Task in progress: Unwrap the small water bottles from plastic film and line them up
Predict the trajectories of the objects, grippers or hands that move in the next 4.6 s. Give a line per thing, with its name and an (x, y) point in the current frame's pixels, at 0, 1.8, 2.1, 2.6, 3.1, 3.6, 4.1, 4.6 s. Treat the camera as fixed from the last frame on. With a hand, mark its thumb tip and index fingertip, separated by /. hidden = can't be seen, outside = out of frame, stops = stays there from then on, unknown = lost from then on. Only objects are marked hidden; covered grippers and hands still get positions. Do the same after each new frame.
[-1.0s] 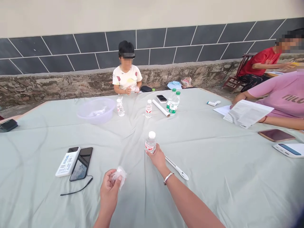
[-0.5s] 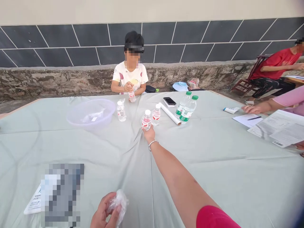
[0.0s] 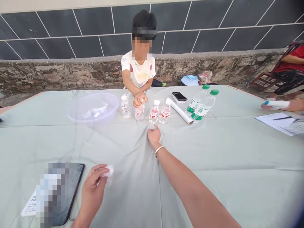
small water bottle with red label: (139, 110) (137, 195) (138, 196) (137, 198) (131, 199) (130, 213) (149, 194) (165, 176)
white utility knife: outside outside outside (158, 214) (212, 208) (221, 222) stops
clear plastic film: (139, 111) (141, 206) (141, 206) (139, 206) (133, 206) (124, 209) (124, 220) (124, 212)
left hand: (107, 175)/(109, 172) (134, 200)/(131, 192) (132, 201)/(130, 193) (129, 201)/(130, 194) (130, 203)/(122, 192) (110, 207)/(112, 216) (89, 227)/outside outside/(86, 202)
right hand: (150, 130)/(152, 125) (155, 218)/(152, 202) (206, 214)/(203, 218) (154, 206)/(145, 204) (209, 209)/(200, 197) outside/(127, 215) (150, 210)/(150, 187) (166, 193)/(172, 170)

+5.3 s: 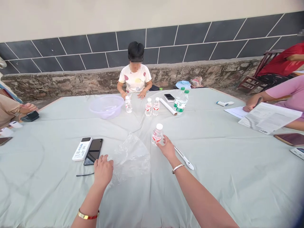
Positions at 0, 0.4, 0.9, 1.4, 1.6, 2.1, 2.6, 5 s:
small water bottle with red label: (157, 135) (148, 108) stops
small water bottle with red label: (128, 104) (128, 104) (128, 104) (128, 104) (128, 104) (128, 104) (128, 104) (144, 151)
clear plastic film: (129, 158) (126, 180) (125, 174) (135, 170) (140, 165) (138, 165) (128, 162) hidden
clear plastic film: (128, 104) (128, 104) (128, 104) (128, 104) (128, 104) (128, 104) (128, 104) (144, 151)
left hand: (109, 166)/(111, 169) (132, 180)/(128, 180) (117, 160)/(112, 158) (132, 166)/(133, 166) (139, 177)/(144, 170) (132, 174)/(134, 171) (128, 161)/(125, 158) (143, 153)/(141, 154)
right hand: (158, 143)/(162, 138) (127, 199)/(123, 179) (134, 193)/(134, 199) (134, 175)/(133, 169) (142, 167)/(139, 167) (141, 164)/(141, 165) (158, 147)/(164, 142) (144, 161)/(146, 160)

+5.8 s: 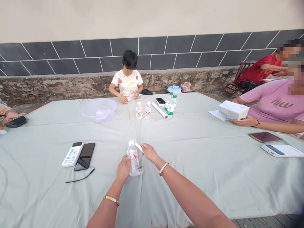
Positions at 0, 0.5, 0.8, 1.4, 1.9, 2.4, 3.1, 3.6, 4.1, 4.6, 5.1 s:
small water bottle with red label: (133, 158) (133, 159) (130, 157) (137, 153) (141, 155) (148, 148) (151, 140) (148, 136) stops
white utility knife: (142, 149) (167, 164) (174, 160) stops
clear plastic film: (134, 162) (134, 164) (132, 164) (126, 157) (124, 159) (123, 157) (122, 165) (125, 178) (115, 169) (124, 165) (117, 155)
right hand: (143, 147)/(139, 147) (170, 167)/(165, 165) (174, 162)/(172, 157) (141, 155)/(140, 151) (144, 154)/(145, 148) (147, 153)/(147, 143) (147, 145)/(151, 137) (145, 150)/(145, 146) (129, 180)/(129, 186) (127, 161)/(124, 162) (148, 146)/(154, 142)

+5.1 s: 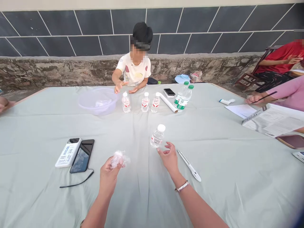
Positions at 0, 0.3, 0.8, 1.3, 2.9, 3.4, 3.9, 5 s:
small water bottle with red label: (126, 103) (126, 103) (126, 103) (126, 103) (142, 162) stops
small water bottle with red label: (157, 136) (146, 120) (138, 103) stops
white utility knife: (190, 166) (190, 166) (190, 166) (190, 166) (190, 166) (158, 158) (154, 173) (190, 176)
clear plastic film: (119, 160) (120, 155) (117, 147) (101, 104) hidden hidden hidden hidden
clear plastic film: (126, 103) (126, 103) (126, 103) (126, 103) (143, 165) (141, 165) stops
left hand: (123, 159)/(121, 157) (123, 151)/(122, 152) (119, 144)/(117, 147) (99, 105)/(99, 101) (140, 164)/(135, 160) (136, 163)/(134, 159) (133, 163)/(132, 159) (134, 146)/(135, 149)
right hand: (157, 148)/(163, 143) (142, 128)/(147, 123) (135, 111)/(142, 108) (134, 119)/(133, 115) (176, 159)/(176, 152) (161, 156)/(155, 154) (156, 172)/(148, 171) (171, 172)/(166, 164)

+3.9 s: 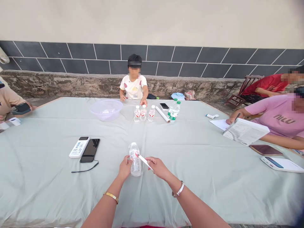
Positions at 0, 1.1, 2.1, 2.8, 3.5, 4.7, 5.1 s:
small water bottle with red label: (135, 159) (137, 159) (137, 157) (138, 157) (140, 156) (150, 156) (150, 155)
white utility knife: (147, 163) (173, 166) stops
clear plastic film: (136, 163) (137, 163) hidden (131, 154) (131, 156) (121, 161) (121, 163)
left hand: (131, 158)/(130, 156) (133, 145)/(134, 148) unknown
right hand: (149, 162)/(143, 163) (160, 164)/(157, 160) (135, 163)/(133, 158) (154, 164)/(153, 159) (141, 158)/(142, 151) (152, 154)/(151, 149) (145, 158)/(152, 148)

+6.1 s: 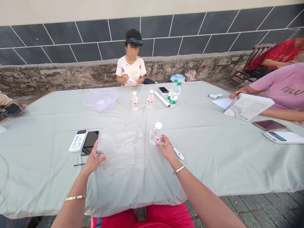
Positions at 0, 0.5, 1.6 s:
clear plastic film: (122, 153) (122, 153) (102, 185)
left hand: (108, 155)/(97, 141) (107, 179)/(109, 168) (98, 162)/(100, 169)
right hand: (158, 142)/(161, 135) (130, 154)/(134, 136) (116, 156)/(119, 161)

